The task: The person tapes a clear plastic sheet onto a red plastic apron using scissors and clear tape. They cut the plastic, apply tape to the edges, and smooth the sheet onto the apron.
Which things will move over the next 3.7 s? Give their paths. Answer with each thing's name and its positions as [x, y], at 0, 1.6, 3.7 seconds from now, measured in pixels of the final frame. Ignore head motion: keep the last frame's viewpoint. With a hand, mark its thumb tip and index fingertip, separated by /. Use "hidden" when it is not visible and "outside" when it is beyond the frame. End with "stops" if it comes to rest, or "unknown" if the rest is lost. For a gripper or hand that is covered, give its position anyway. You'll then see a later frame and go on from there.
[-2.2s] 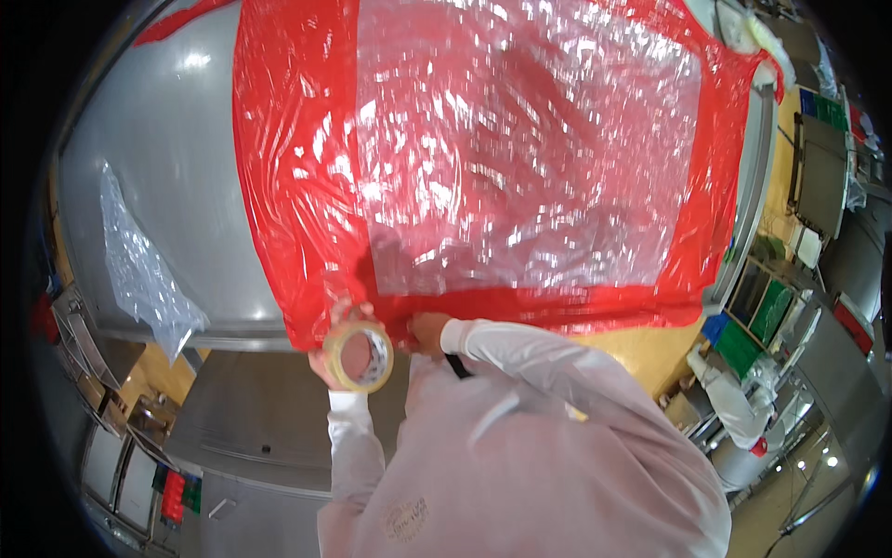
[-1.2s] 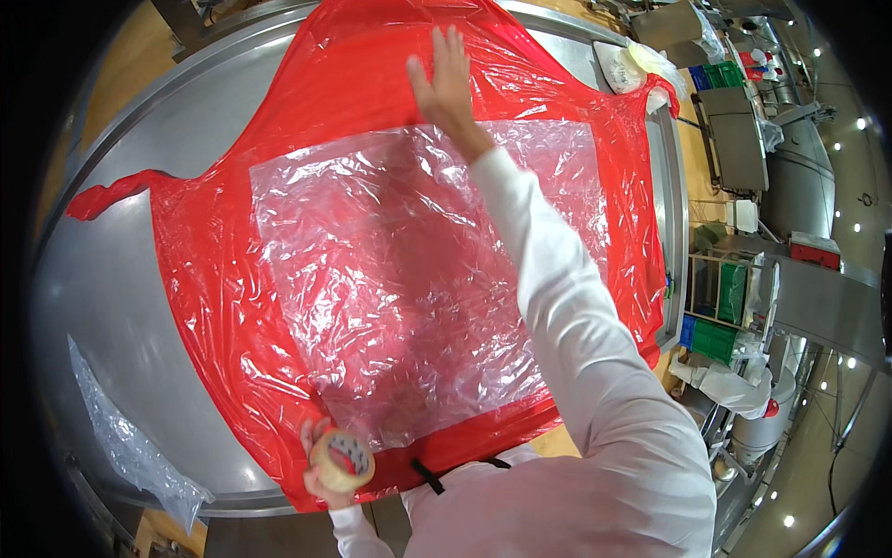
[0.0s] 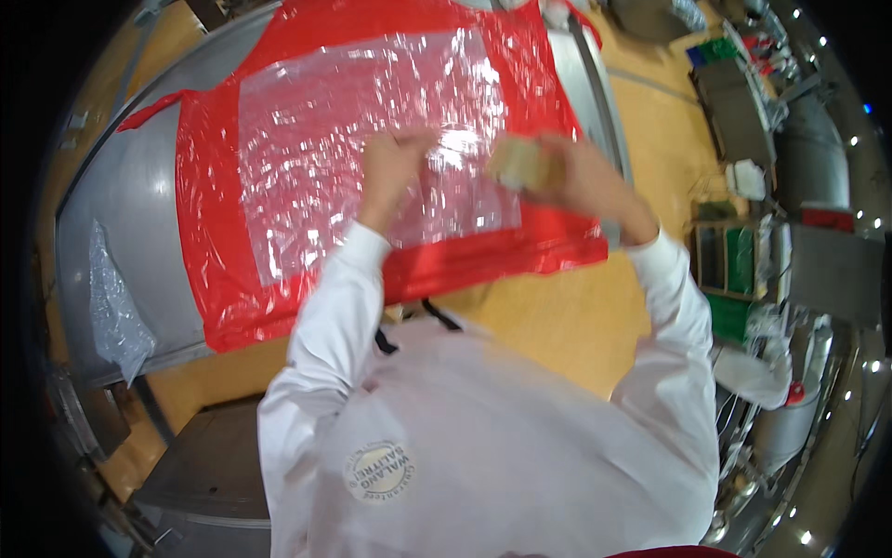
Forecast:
roll of clear tape: [524, 165] [599, 292] [546, 288]
left hand: [432, 133]/[430, 134] [251, 58]/[259, 46] unknown
right hand: [530, 190]/[535, 153] [575, 293]/[577, 275] [550, 320]/[544, 288]

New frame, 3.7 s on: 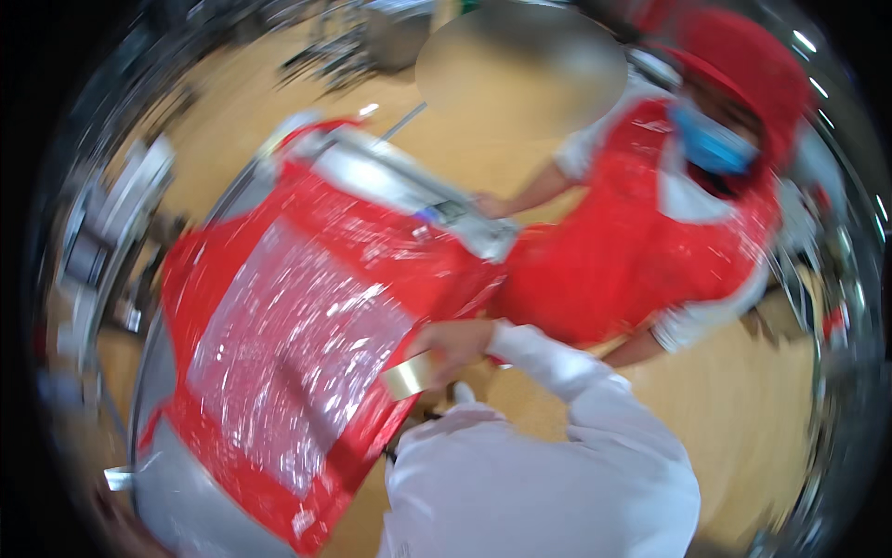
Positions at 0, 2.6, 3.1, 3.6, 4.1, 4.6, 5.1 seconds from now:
roll of clear tape: [411, 375] [498, 439] [489, 473] [480, 467] [455, 409] [645, 442] outside
right hand: [432, 394]/[415, 375] [490, 463]/[502, 443] [484, 495]/[490, 466] [496, 506]/[480, 462] [465, 429]/[466, 409] [675, 435]/[721, 413] unknown

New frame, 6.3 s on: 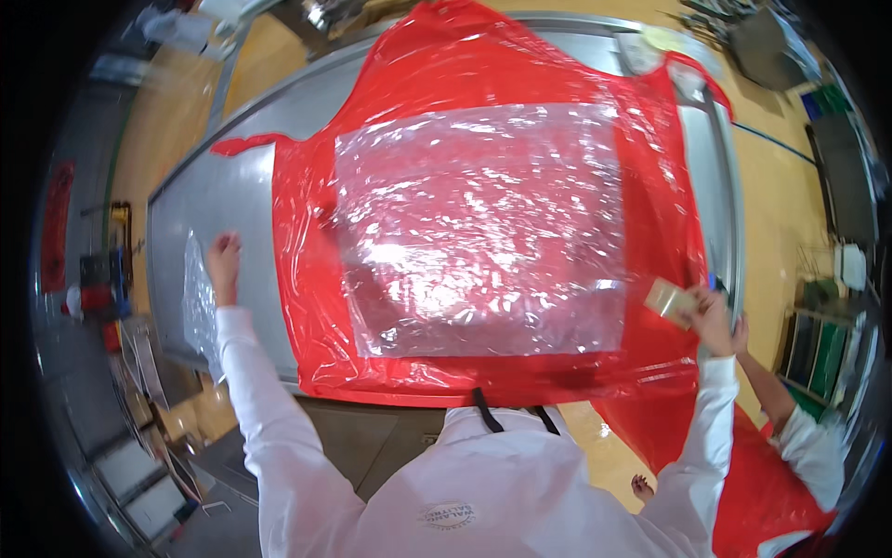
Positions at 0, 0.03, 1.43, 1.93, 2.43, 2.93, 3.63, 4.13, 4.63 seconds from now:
roll of clear tape: [672, 303] [670, 278] [655, 102] [642, 99] [632, 100] [623, 98] [599, 92] [606, 96] [609, 96]
left hand: [225, 244]/[227, 244] [238, 232]/[241, 232] [304, 147]/[306, 147] [297, 153]/[297, 152] [293, 154]/[290, 156] [289, 158]/[282, 160] [298, 155]/[293, 154] [330, 143]/[319, 137] [473, 122]/[449, 98]
right hand: [676, 315]/[677, 304] [678, 284]/[679, 275] [654, 77]/[654, 86] [639, 82]/[643, 90] [625, 85]/[634, 92] [610, 87]/[625, 89] [589, 90]/[597, 87] [596, 90]/[606, 89] [589, 84]/[606, 83]

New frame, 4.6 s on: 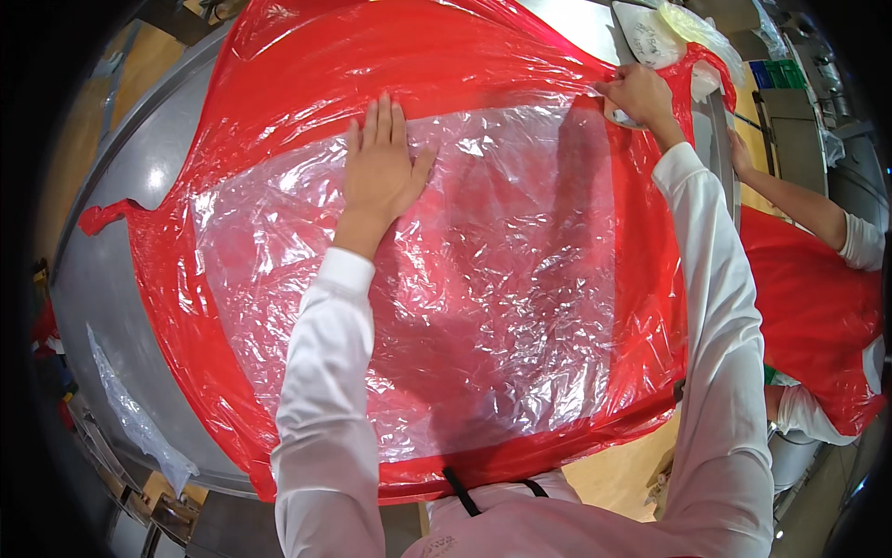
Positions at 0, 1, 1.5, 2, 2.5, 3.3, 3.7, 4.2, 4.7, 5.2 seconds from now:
roll of clear tape: [623, 106] [604, 105] [625, 109] [675, 106] [682, 103] [691, 98] [692, 104] [691, 111] [773, 124] [540, 293]
black-handled scissors: [702, 322] [702, 322] [702, 322] [702, 322] [702, 322] [711, 298] [646, 182] [642, 167] [641, 166] [697, 195]
left hand: [421, 143]/[381, 101] [588, 126]/[574, 87] [593, 134]/[583, 98] [647, 110]/[630, 65] [666, 105]/[660, 80] [686, 105]/[681, 83] [686, 111]/[681, 101] [687, 116]/[673, 100] [765, 114]/[752, 97] [578, 371]/[476, 288]
right hand: [598, 85]/[619, 84] [598, 87]/[599, 90] [629, 104]/[626, 97] [667, 97]/[659, 90] unknown

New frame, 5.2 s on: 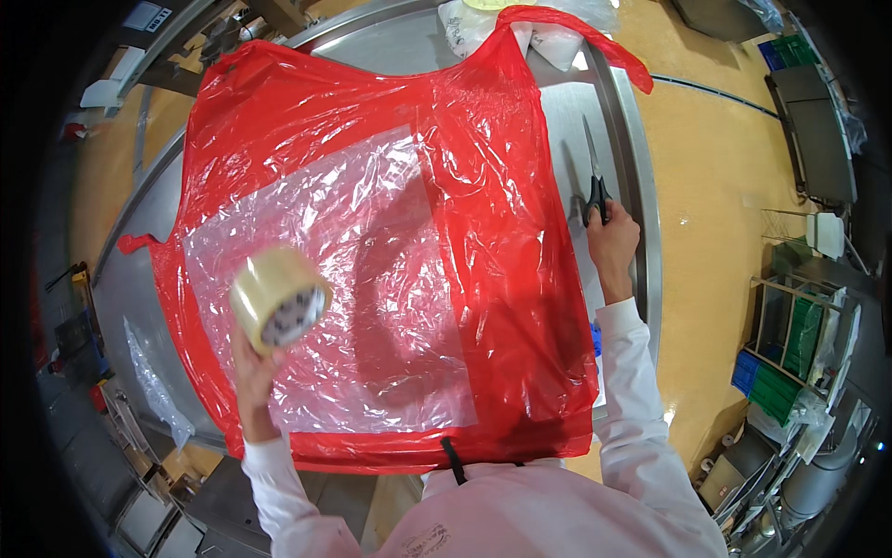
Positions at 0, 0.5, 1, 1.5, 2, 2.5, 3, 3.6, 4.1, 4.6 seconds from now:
roll of clear tape: [282, 300] [310, 447] [322, 472] [388, 512] [429, 524] [320, 552] [308, 532] [275, 519] [247, 498] [266, 508]
left hand: [279, 353]/[256, 297] [319, 482]/[303, 447] [334, 502]/[315, 471] [383, 527]/[380, 503] [403, 514]/[404, 510] [319, 556]/[316, 552] [307, 539]/[302, 536] [283, 524]/[280, 522] [243, 520]/[240, 517] [225, 492]/[217, 480]
right hand: [590, 208]/[603, 204] [414, 151]/[433, 109] [420, 133]/[447, 94] [406, 539]/[381, 500] [435, 548]/[418, 531] outside outside [298, 466]/[295, 447] [280, 502]/[256, 483] [273, 525]/[271, 505]

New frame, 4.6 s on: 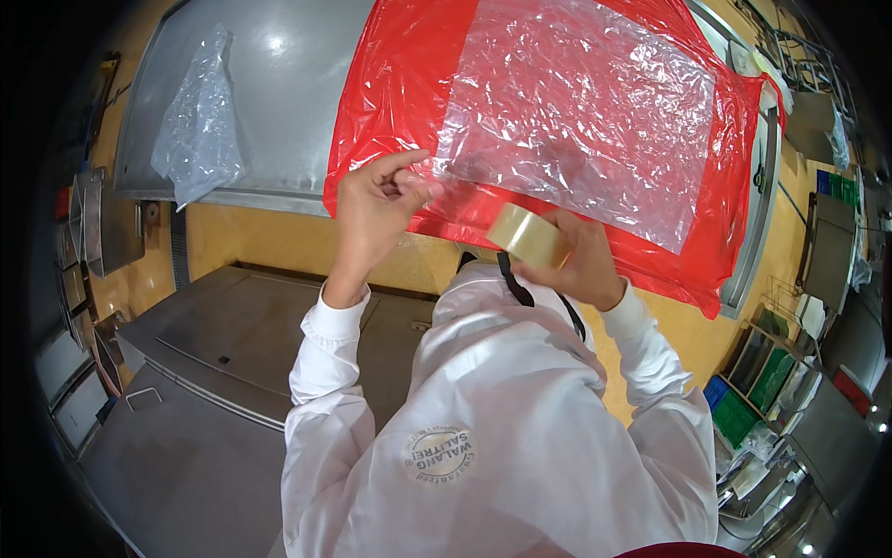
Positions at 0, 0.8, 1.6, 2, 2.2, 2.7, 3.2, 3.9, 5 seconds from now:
roll of clear tape: [528, 237] [717, 285] [712, 283] [710, 277] [710, 276] [703, 274] [698, 275] [692, 266] [707, 278]
left hand: [432, 188]/[427, 163] [368, 167]/[371, 165] [406, 175]/[403, 176] [403, 174]/[397, 176] [406, 173]/[400, 175] [396, 175]/[384, 179] [386, 176]/[367, 184] stops
right hand: [519, 275]/[537, 236] [716, 291]/[720, 289] [711, 280]/[720, 286] [710, 276]/[720, 282] [708, 276]/[718, 282] [702, 271]/[705, 273] [693, 266]/[701, 272] [686, 264]/[692, 270] [699, 273]/[705, 277]

